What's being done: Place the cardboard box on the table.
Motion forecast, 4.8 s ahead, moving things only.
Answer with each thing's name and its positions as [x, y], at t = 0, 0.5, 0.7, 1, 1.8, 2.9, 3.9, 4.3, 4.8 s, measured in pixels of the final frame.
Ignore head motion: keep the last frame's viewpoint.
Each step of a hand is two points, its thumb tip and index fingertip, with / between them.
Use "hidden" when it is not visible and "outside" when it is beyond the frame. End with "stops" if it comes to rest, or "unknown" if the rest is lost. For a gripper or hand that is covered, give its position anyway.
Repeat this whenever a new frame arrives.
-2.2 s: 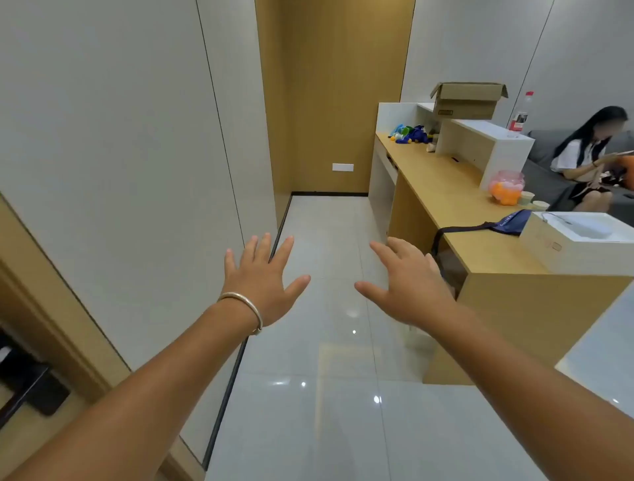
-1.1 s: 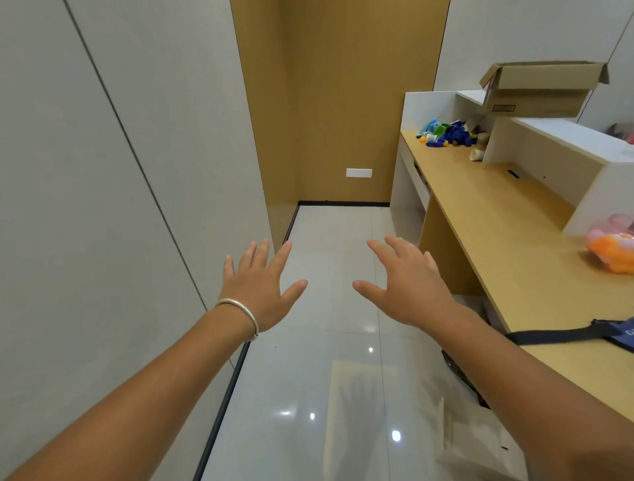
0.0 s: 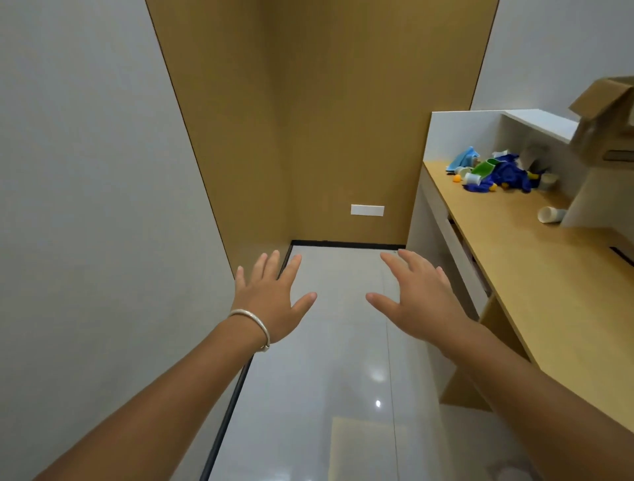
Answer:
open cardboard box: [606, 123] [606, 123] [606, 123] [606, 123] [606, 123] outside [614, 146] [567, 166] [525, 208]
left hand: [311, 289]/[296, 250] [355, 205]/[345, 182] [355, 182]/[347, 165] [357, 160]/[352, 145] [431, 135]/[432, 122] [523, 138]/[540, 128] [483, 137]/[501, 127] [451, 147]/[469, 137] [448, 152]/[466, 144]
right hand: [366, 289]/[382, 249] [391, 208]/[402, 185] [386, 187]/[398, 169] [386, 167]/[397, 152] [456, 140]/[470, 131] [589, 92]/[621, 69] [516, 122]/[523, 116] [474, 141]/[475, 140] [450, 177]/[448, 170]

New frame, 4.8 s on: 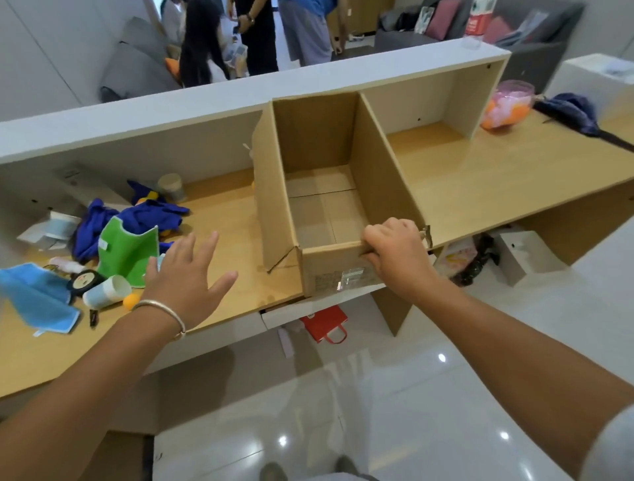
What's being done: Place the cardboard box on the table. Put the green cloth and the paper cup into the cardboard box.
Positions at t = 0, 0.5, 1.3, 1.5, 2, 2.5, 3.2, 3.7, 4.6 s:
open cardboard box: [335, 193] [359, 217] [403, 217] stops
green cloth: [127, 252] [127, 252] [127, 252] [127, 252] [127, 252] [122, 249] [128, 211] [252, 131] [348, 216]
blue and white paper cup: [107, 293] [107, 293] [107, 293] [107, 293] [107, 293] [111, 289] [100, 236] [216, 151] [329, 147]
left hand: [234, 268]/[213, 227] [250, 277]/[230, 239] [141, 284]/[117, 252] [98, 284]/[74, 255] [73, 306]/[52, 274] [108, 299]/[107, 273] [104, 253]/[100, 232] [224, 176]/[220, 147] [314, 175]/[308, 150]
right hand: [367, 256]/[374, 252] [394, 268]/[398, 261] [186, 269]/[185, 230] [146, 268]/[147, 232] [83, 286]/[86, 253] [128, 265]/[110, 251] [130, 192]/[126, 188] [266, 111]/[261, 105] [356, 160]/[356, 147]

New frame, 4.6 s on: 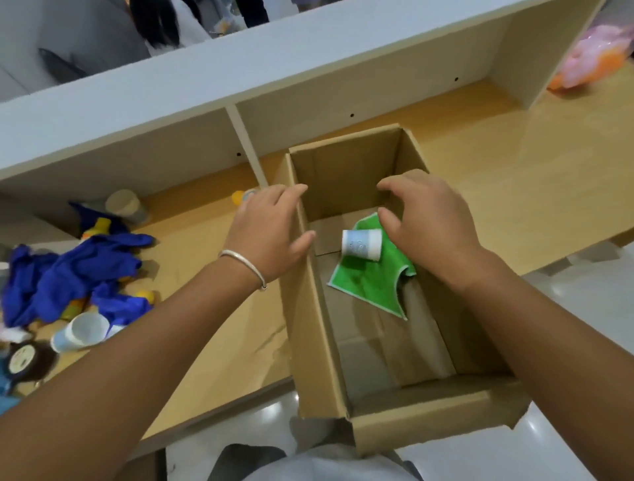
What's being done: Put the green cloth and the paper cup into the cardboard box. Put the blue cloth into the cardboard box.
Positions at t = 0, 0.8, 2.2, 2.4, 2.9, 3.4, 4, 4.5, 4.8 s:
blue and white paper cup: [80, 332] [89, 331] [178, 235] [233, 199] [335, 178] hidden hidden hidden hidden
blue and white paper cup: [121, 346] [121, 346] [195, 264] [268, 232] [385, 226] hidden hidden hidden hidden
blue and white paper cup: [257, 207] [257, 207] [257, 207] [257, 207] [257, 207] [257, 207] [257, 207] [249, 204] [234, 202]
dark blue cloth: [91, 270] [91, 270] [91, 270] [91, 270] [91, 270] [91, 270] [91, 270] [109, 280] [98, 273]
left hand: [314, 231]/[303, 186] [58, 357]/[44, 329] [156, 259]/[141, 222] [218, 225]/[201, 180] [328, 197]/[319, 130] [224, 223]/[207, 173] [115, 312]/[95, 277] [135, 336]/[131, 309] [108, 318]/[108, 300]
right hand: [382, 208]/[382, 182] [117, 322]/[114, 284] [165, 288]/[177, 235] [239, 256]/[254, 197] [363, 236]/[386, 180] [264, 218]/[284, 164] [196, 234]/[204, 196] [244, 220]/[244, 196] [234, 220]/[231, 196]

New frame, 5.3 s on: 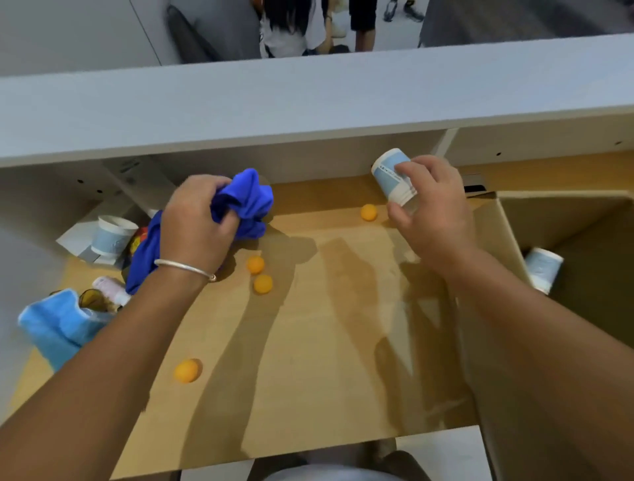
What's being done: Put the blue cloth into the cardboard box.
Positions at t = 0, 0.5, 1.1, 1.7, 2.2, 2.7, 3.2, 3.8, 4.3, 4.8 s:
blue and white paper cup: [395, 176] [545, 179] [578, 313] hidden hidden hidden hidden hidden hidden hidden
dark blue cloth: [241, 201] [331, 168] [378, 197] [260, 254] [199, 285] [195, 284] [211, 257] [276, 215] [428, 194] [593, 229]
left hand: [230, 208]/[231, 189] [334, 150]/[336, 126] [386, 196]/[392, 177] [228, 257]/[223, 240] [138, 290]/[126, 279] [117, 283]/[104, 270] [134, 253]/[122, 242] [210, 206]/[199, 189] [376, 167]/[375, 146] [605, 178]/[622, 151]
right hand: [393, 202]/[399, 169] [535, 211]/[561, 166] [581, 286]/[609, 249] [384, 265]/[388, 225] [293, 296]/[277, 254] [272, 265]/[260, 248] [283, 238]/[280, 231] [364, 194]/[359, 182] [547, 189]/[548, 164] outside

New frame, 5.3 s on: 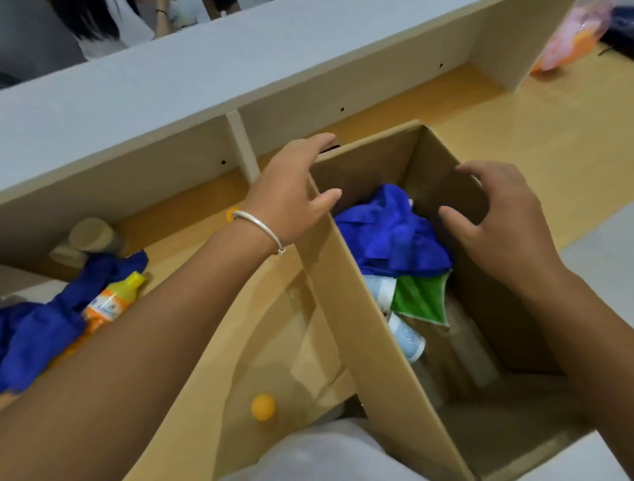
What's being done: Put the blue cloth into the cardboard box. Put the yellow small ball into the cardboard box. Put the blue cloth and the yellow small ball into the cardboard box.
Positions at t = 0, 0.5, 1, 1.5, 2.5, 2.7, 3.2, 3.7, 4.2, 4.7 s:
small yellow-orange ball: [76, 464] [76, 464] [76, 464] [76, 464] [76, 464] [76, 464] [76, 464] [76, 464] [73, 475] [44, 447]
small yellow-orange ball: [263, 407] [263, 407] [266, 391] [271, 377] [427, 324] stops
small yellow-orange ball: [150, 321] [150, 321] [171, 364] [180, 366] [408, 286] [408, 286] hidden hidden hidden hidden
left hand: [339, 190]/[332, 133] [143, 319]/[125, 280] [152, 391]/[146, 349] [163, 383]/[176, 355] [406, 249]/[399, 207] [338, 263]/[329, 223] [90, 383]/[78, 348] outside outside outside
right hand: [446, 211]/[459, 171] [231, 345]/[224, 293] [238, 416]/[226, 373] [250, 391]/[225, 364] [476, 293]/[469, 253] [427, 296]/[419, 256] [170, 372]/[156, 323] outside/[17, 470] outside/[29, 480] [39, 468]/[8, 452]

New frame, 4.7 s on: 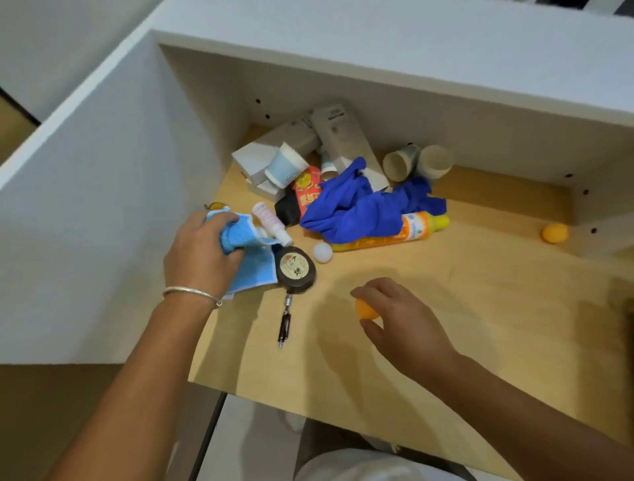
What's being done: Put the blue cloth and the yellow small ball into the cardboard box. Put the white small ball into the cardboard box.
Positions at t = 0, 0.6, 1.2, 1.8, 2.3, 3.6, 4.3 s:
light blue cloth: [246, 248] [582, 246] outside outside stops
small yellow-orange ball: [367, 307] outside outside outside hidden hidden hidden
small white ball: [323, 252] [323, 252] [323, 252] [323, 252] [323, 252] [338, 263] outside
small white ball: hidden [291, 228] [291, 228] [291, 228] [291, 228] [298, 225] outside
left hand: [234, 246]/[236, 217] [569, 244]/[599, 205] outside outside [344, 332]/[328, 282] [303, 229]/[291, 215] outside
right hand: [365, 322]/[350, 290] outside outside outside [457, 340]/[454, 287] [351, 264]/[337, 248] outside

